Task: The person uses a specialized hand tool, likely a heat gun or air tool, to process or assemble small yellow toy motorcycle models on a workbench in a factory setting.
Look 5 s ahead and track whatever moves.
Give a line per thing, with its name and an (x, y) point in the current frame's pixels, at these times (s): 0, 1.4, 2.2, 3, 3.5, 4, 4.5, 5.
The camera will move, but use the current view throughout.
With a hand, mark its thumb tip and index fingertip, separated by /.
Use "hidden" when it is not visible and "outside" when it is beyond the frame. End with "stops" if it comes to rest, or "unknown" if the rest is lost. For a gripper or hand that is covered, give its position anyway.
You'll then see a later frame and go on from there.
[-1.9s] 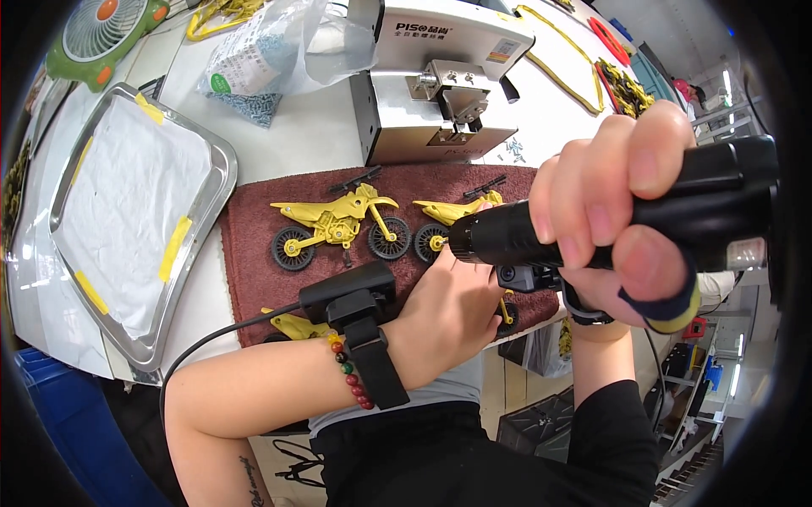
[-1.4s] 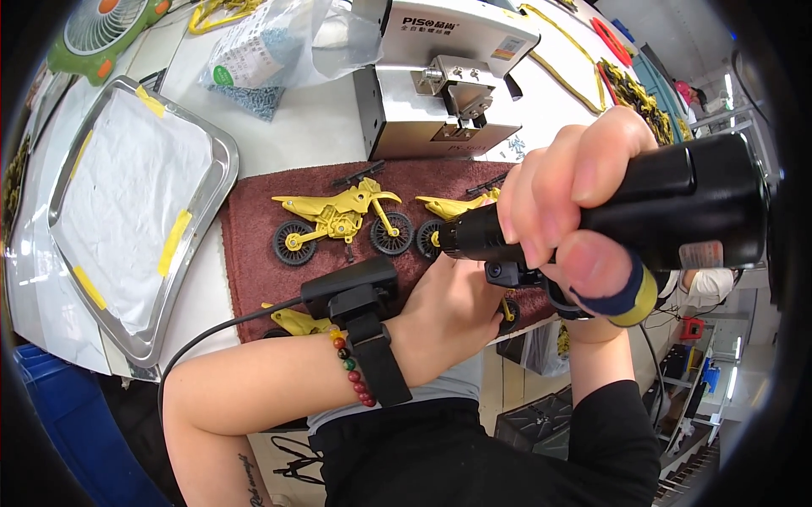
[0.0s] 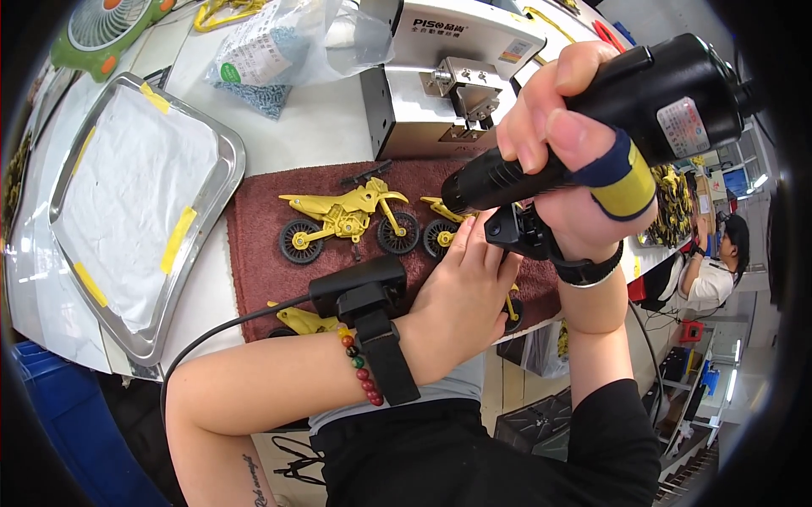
black electric screwdriver: (590, 127) (647, 332) (612, 349) (607, 87) (644, 299) (631, 307) (639, 88) (657, 258)
left hand: (503, 312)/(510, 250) (478, 307)/(466, 298) (474, 312)/(468, 299) (467, 305)/(466, 302) stops
right hand: (561, 121)/(557, 61) (671, 388)/(707, 339) (610, 412)/(653, 369) (699, 27)/outside (693, 343)/(719, 291) (634, 356)/(674, 295) unknown

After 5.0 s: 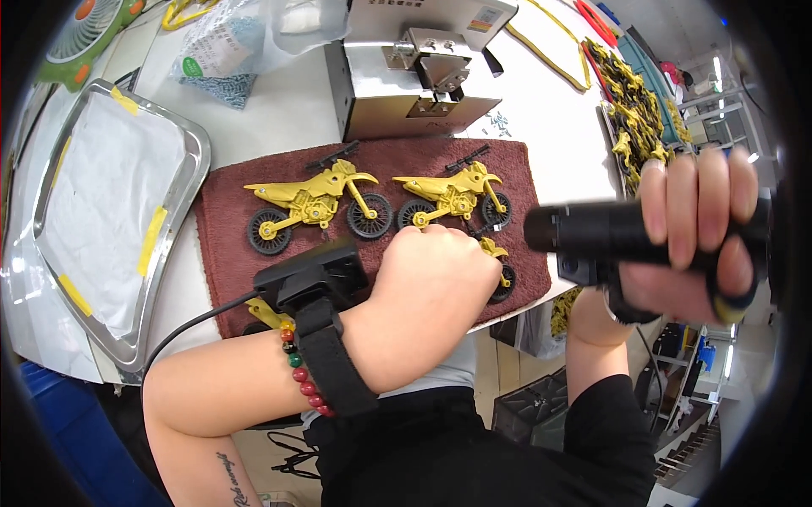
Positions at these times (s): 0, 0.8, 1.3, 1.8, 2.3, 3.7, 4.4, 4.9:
black electric screwdriver: (653, 232) (637, 311) (644, 328) (653, 97) (593, 26) (645, 223) (607, 204) (573, 243)
left hand: (448, 289)/(447, 287) (449, 288)/(445, 283) (454, 283)/(452, 269) (485, 336)/(500, 294) (485, 297)/(498, 252) (498, 298)/(502, 251) (497, 298)/(498, 254) (495, 301)/(498, 268)
right hand: (731, 261)/(737, 209) (653, 352)/(682, 308) (659, 388)/(686, 362) unknown

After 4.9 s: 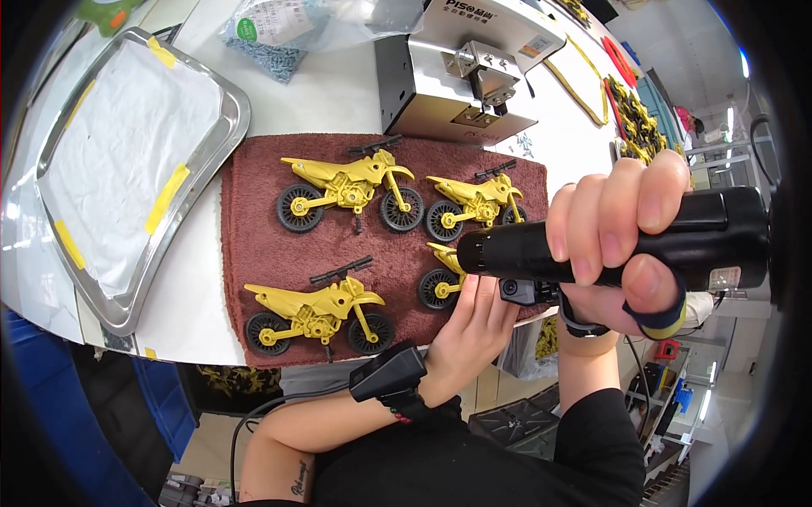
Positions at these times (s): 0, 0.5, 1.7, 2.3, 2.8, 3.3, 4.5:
black electric screwdriver: (609, 245) (647, 221) (455, 454) (405, 457) (672, 88) (592, 261) (642, 281)
yellow toy motorcycle: (318, 313) (318, 313) (334, 304) (323, 305) (337, 296) (346, 289) (370, 288)
left hand: (499, 311)/(507, 280) (502, 307)/(511, 269) (396, 366)/(378, 316) (383, 344)/(372, 298) (415, 364)/(389, 287) (416, 350)/(401, 289) (422, 351)/(410, 288)
right hand: (641, 289)/(659, 215) (755, 253)/(757, 203) outside/(568, 485) outside unknown

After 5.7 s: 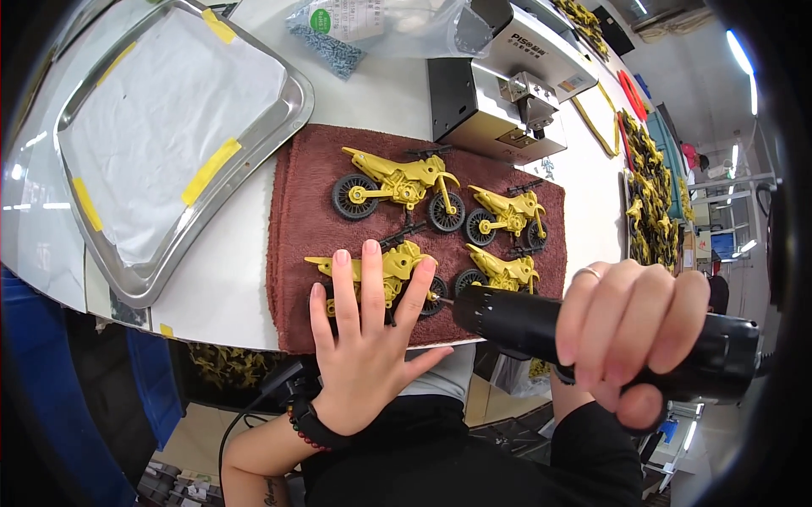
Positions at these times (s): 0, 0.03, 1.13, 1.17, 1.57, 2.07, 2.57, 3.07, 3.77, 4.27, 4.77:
black electric screwdriver: (603, 336) (601, 336) (636, 283) (659, 273) (664, 112) (606, 368) (408, 421) (392, 419) (663, 121) (566, 211) (531, 187)
yellow toy motorcycle: (381, 279) (381, 279) (383, 276) (384, 277) (382, 277) (395, 276) (394, 267) (379, 269) (382, 277) (367, 275) (361, 278)
right hand: (615, 416)/(664, 356) (608, 415)/(659, 355) (729, 367)/(751, 301) unknown

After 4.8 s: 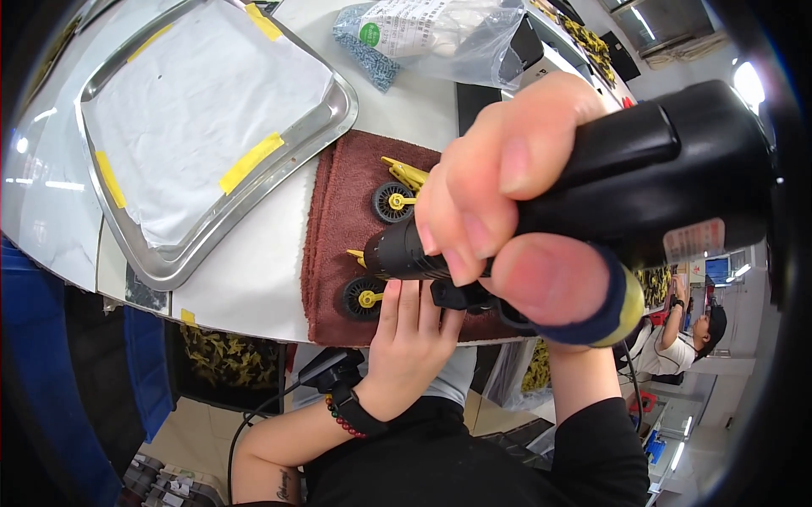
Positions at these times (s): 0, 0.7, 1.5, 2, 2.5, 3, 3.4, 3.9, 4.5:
black electric screwdriver: (565, 203) (665, 297) (602, 289) (584, 220) stops
yellow toy motorcycle: (387, 279) (409, 277) stops
left hand: (445, 316)/(446, 289) (435, 352)/(437, 273) (440, 326)/(468, 261) (496, 384)/(526, 335) (512, 398)/(523, 357) (520, 394)/(527, 359) (524, 392)/(516, 355) unknown
right hand: (547, 311)/(567, 172) (702, 331)/(710, 305) (604, 306)/(602, 283) (651, 349)/(650, 333) (675, 364)/(659, 358) (671, 360)/(652, 358) (664, 322)/(652, 322) (577, 385)/(546, 346) (444, 443)/(429, 359)

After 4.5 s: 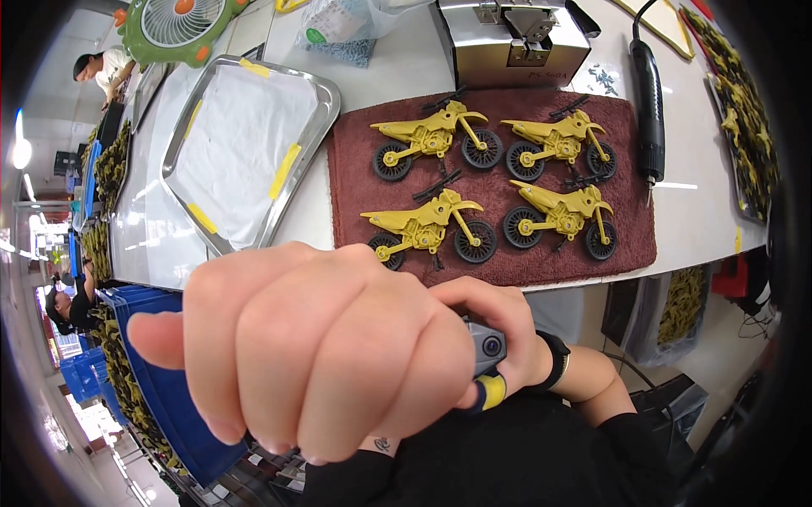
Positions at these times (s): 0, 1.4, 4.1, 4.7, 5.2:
left hand: (148, 328)/(235, 426) outside unknown
right hand: (433, 404)/(419, 311) (491, 418)/(450, 331) (531, 414)/(482, 393) (555, 429)/(465, 339) (559, 393)/(449, 331)

